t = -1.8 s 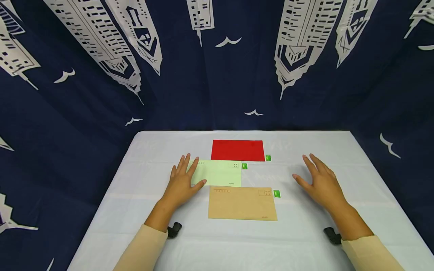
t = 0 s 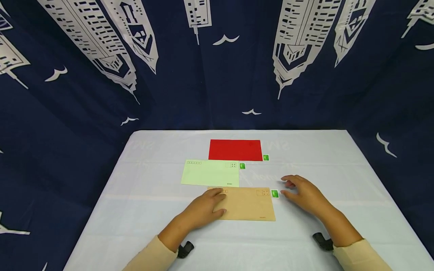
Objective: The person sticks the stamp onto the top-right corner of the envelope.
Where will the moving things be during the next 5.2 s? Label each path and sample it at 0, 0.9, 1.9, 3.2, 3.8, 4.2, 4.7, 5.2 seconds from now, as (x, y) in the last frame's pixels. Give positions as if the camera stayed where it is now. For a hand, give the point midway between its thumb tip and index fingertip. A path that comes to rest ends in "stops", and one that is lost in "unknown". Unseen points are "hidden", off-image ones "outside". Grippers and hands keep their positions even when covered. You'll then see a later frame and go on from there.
green postage stamp: (275, 193) (275, 193) (275, 193) (276, 192) (271, 191) (268, 191) stops
right hand: (286, 186) (283, 191) (282, 193) (284, 190) (280, 189) (277, 190) stops

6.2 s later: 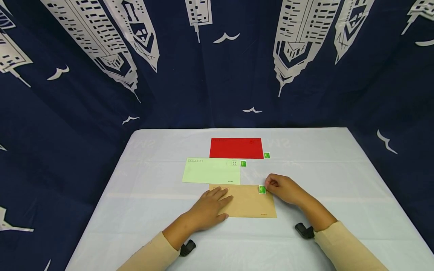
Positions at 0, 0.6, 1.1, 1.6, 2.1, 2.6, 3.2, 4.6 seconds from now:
right hand: (270, 187) (269, 187) (269, 188) (269, 188) (269, 188) (269, 186) (269, 185) (264, 175)

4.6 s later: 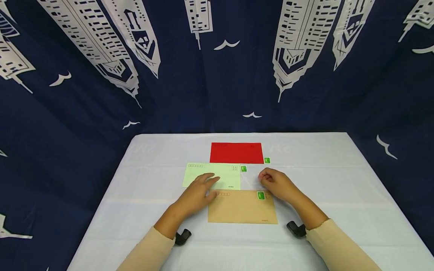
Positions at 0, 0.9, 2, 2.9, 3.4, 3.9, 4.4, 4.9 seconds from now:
left hand: (223, 185) (216, 180) (213, 181) stops
right hand: (264, 180) (259, 174) (257, 171) (254, 169) stops

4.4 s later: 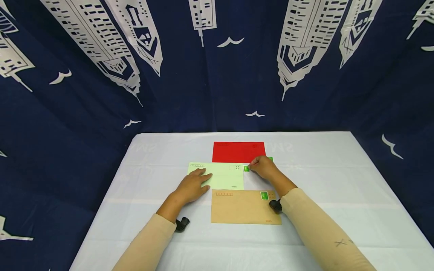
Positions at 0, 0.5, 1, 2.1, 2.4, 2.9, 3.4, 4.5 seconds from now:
green postage stamp: (247, 169) (247, 169) (248, 168) (245, 165) (243, 164) (240, 164) (238, 164) (236, 165)
right hand: (255, 167) (256, 166) (257, 166) (254, 164) (252, 163) (248, 161) (246, 162) (244, 163)

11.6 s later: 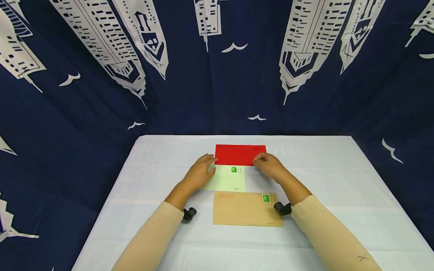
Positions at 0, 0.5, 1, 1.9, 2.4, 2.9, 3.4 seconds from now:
left hand: (221, 163) (225, 159) (228, 158) (235, 156) stops
right hand: (259, 162) (267, 159) (275, 156) (282, 159) stops

